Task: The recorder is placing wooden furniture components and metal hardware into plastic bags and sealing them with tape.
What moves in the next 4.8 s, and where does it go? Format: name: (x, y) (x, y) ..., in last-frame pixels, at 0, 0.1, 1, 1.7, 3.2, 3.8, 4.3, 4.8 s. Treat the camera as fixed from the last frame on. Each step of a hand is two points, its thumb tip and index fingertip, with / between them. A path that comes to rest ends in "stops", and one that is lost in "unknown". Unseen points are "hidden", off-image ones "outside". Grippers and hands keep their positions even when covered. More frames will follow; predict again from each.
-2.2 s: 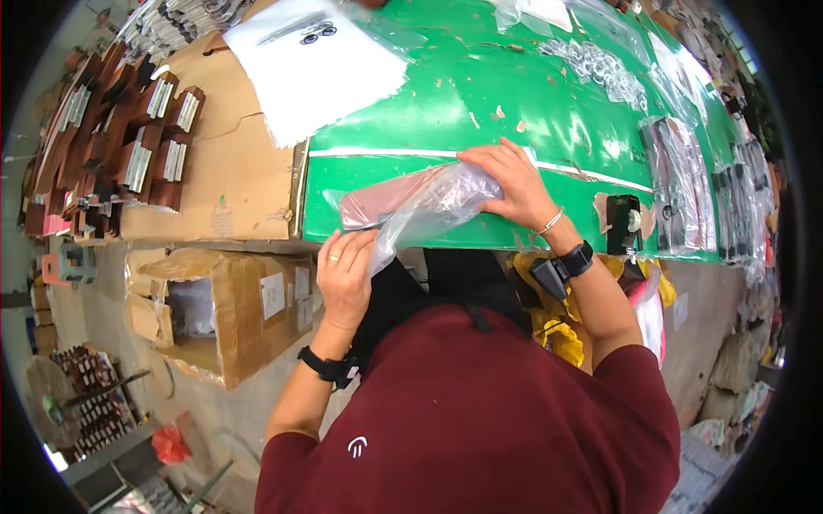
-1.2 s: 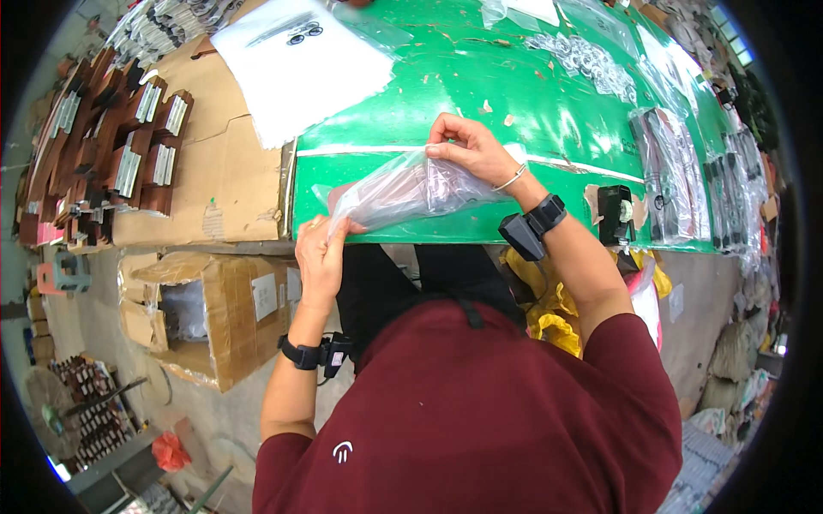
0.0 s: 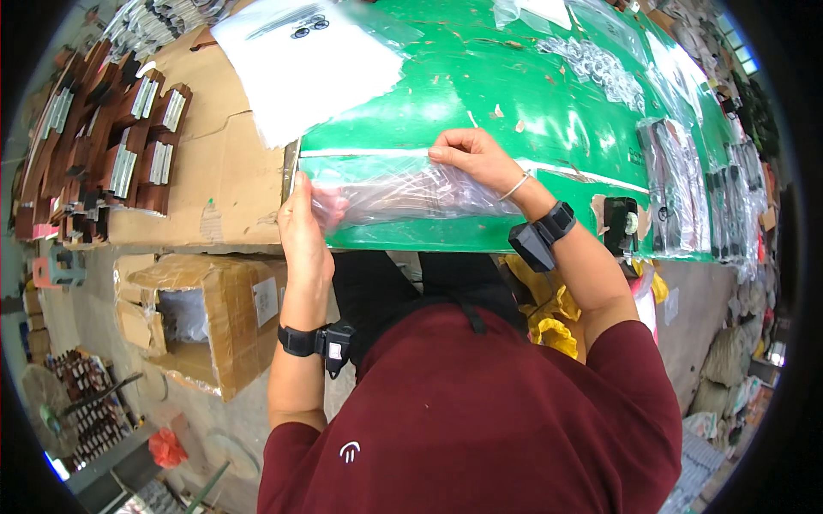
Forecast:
wooden piece in clear plastic bag: (411, 195) (411, 195) (407, 196) (419, 200) (409, 196) (414, 192) (419, 185) (446, 171)
left hand: (297, 176)/(331, 191) (297, 177)/(325, 186) (338, 215)/(327, 176) (325, 236)/(316, 208) (311, 176)/(312, 189) (353, 160)/(323, 122) (399, 181)/(380, 163) (433, 191)/(425, 152)
right hand: (429, 155)/(433, 166) (429, 154)/(434, 167) (448, 145)/(444, 156) (438, 156)/(447, 163) (424, 164)/(433, 170) (420, 163)/(432, 165) (411, 154)/(423, 151) (447, 172)/(462, 168)

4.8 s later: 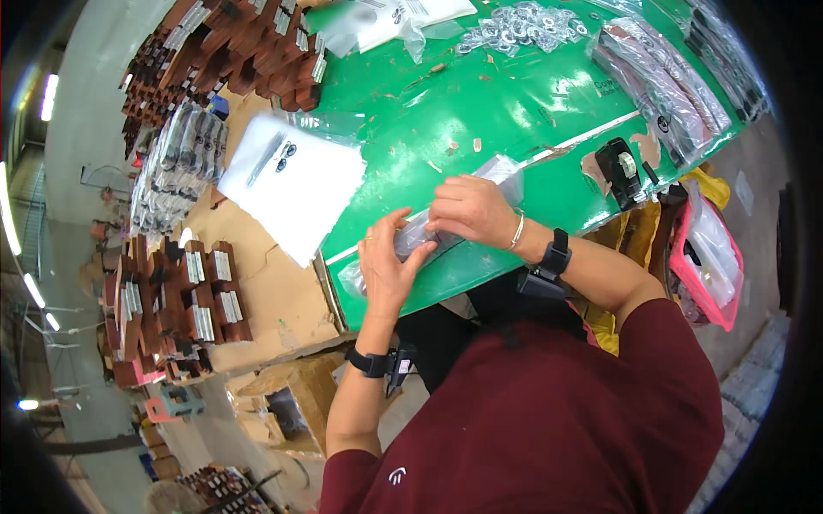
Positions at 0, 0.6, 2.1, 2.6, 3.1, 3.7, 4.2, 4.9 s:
wooden piece in clear plastic bag: (431, 226) (441, 231) (446, 233) (445, 232) (434, 243) (431, 244) (425, 248) (421, 249)
left hand: (432, 245)/(408, 218) (434, 242)/(426, 246) (437, 245)/(431, 251) (436, 246)/(426, 248) (388, 286)/(382, 291) (369, 271)/(372, 275) (372, 300)/(360, 294) (361, 285)/(344, 263)
right hand: (428, 229)/(440, 217) (473, 239)/(461, 201) (468, 222)/(481, 209) (466, 223)/(463, 202) (467, 217)/(464, 199) (462, 214)/(463, 196) stops

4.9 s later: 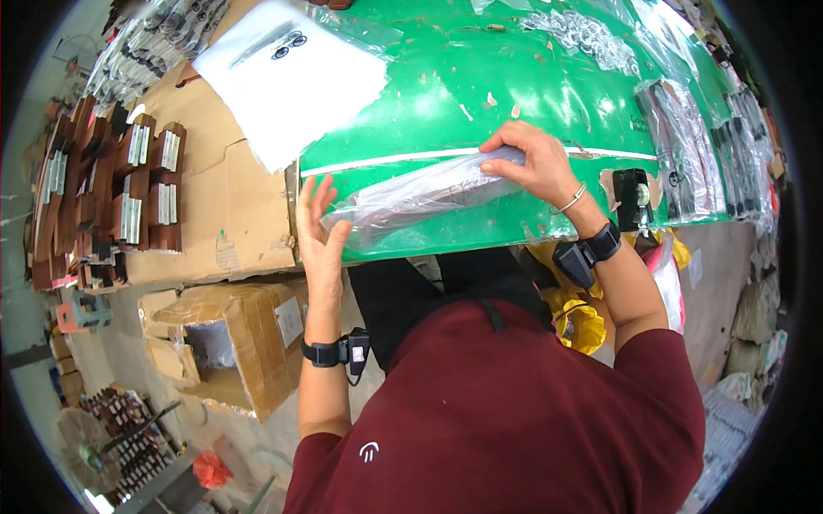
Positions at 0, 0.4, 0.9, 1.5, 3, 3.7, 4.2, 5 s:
wooden piece in clear plastic bag: (427, 190) (429, 190) (437, 193) (440, 190) (413, 197) stops
left hand: (345, 211)/(326, 180) (341, 194)/(353, 190) (332, 192)/(348, 206) (326, 196)/(340, 206) (309, 198)/(321, 206) (298, 203)/(310, 209) stops
right hand: (486, 168)/(492, 152) (487, 171)/(493, 153) (499, 199)/(490, 151) (511, 184)/(492, 156) (464, 179)/(455, 170) (452, 182)/(445, 175) (456, 185)/(450, 179) (457, 183)/(450, 179)

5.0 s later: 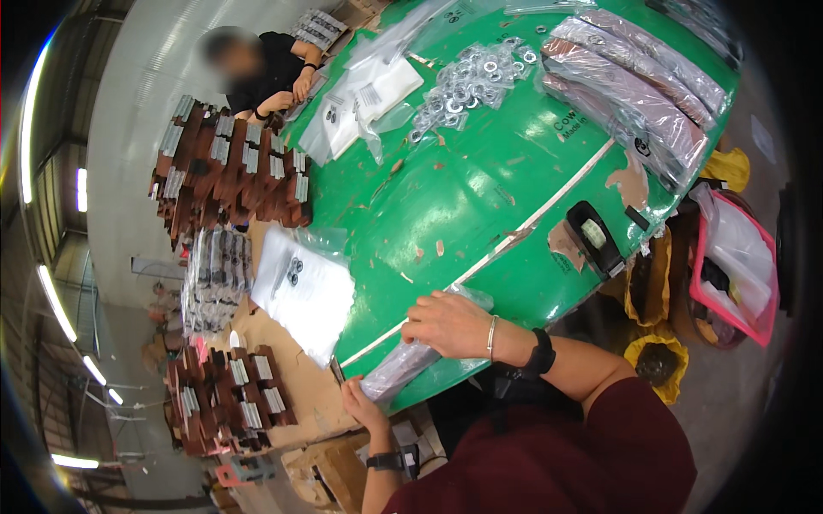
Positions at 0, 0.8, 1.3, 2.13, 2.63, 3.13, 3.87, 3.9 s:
wooden piece in clear plastic bag: (414, 353) (414, 354) (419, 352) (415, 352) (418, 344) (421, 347) (430, 341) (431, 340)
left hand: (350, 382)/(361, 381) (353, 382)/(365, 381) (353, 380)/(367, 379) (353, 379)/(367, 378) (356, 373)/(369, 371) (430, 356)/(400, 341) (436, 340)/(425, 346) (435, 340)/(425, 346)
right hand: (422, 339)/(414, 340) (426, 338)/(417, 338) (427, 337)/(419, 337) (427, 338)/(419, 335) (435, 323)/(416, 316) (442, 325)/(426, 316) (480, 310)/(449, 288) (480, 311)/(451, 290)

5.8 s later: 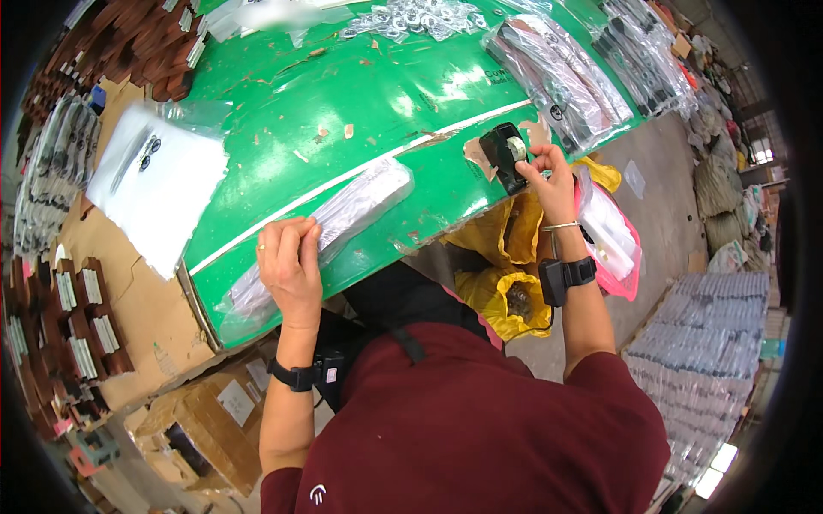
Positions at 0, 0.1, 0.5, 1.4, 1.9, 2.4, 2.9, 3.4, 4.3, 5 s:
wooden piece in clear plastic bag: hidden (329, 226) (330, 225) (331, 242) (335, 249) (331, 253) (326, 238) (328, 223) (309, 237) (314, 241)
strip of clear tape: hidden (525, 155) (538, 191) (361, 223) (363, 223) (363, 239) (360, 235) (351, 225) hidden hidden
right hand: (519, 164)/(532, 153) (524, 160)/(536, 149) (543, 200)/(545, 192) (353, 231)/(357, 228) (365, 223)/(376, 224) (367, 242)/(379, 208) (367, 237)/(386, 230) (360, 227)/(381, 223) (348, 232)/(318, 193) (353, 234)/(325, 199)

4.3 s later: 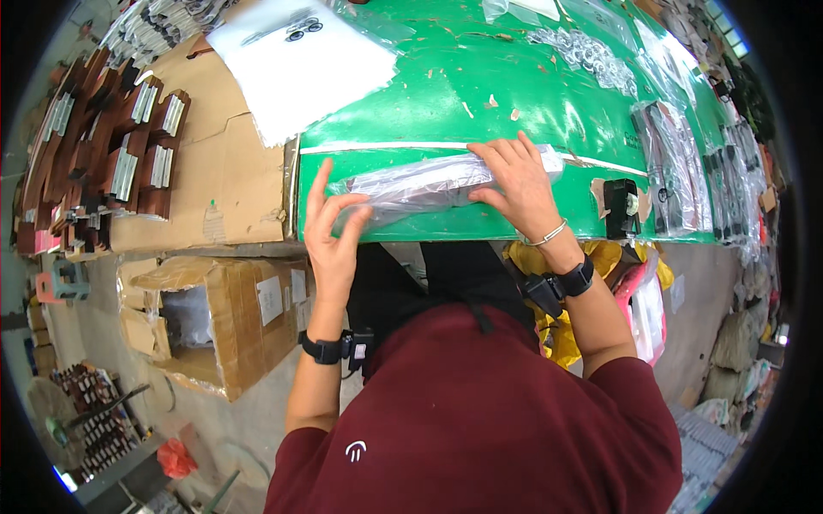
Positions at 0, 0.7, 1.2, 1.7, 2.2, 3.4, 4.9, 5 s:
wooden piece in clear plastic bag: (447, 180) (446, 186) (485, 154) (495, 154) (495, 152) (502, 151) (492, 148) (483, 145)
strip of clear tape: hidden hidden hidden hidden (622, 218) (548, 237) (441, 211) (433, 208)
left hand: (365, 212)/(356, 195) (339, 189)/(350, 187) (426, 221)/(425, 223) (431, 225)/(430, 223) (429, 221)/(431, 219) (440, 221)/(440, 219) (417, 197)/(428, 185) (411, 193)/(422, 184)
right hand: (475, 196)/(473, 148) (479, 200)/(479, 157) (536, 157)/(528, 130) (606, 241)/(630, 230) (619, 222)/(629, 217) (557, 245)/(557, 245) (446, 210)/(470, 201) (442, 208)/(466, 200)

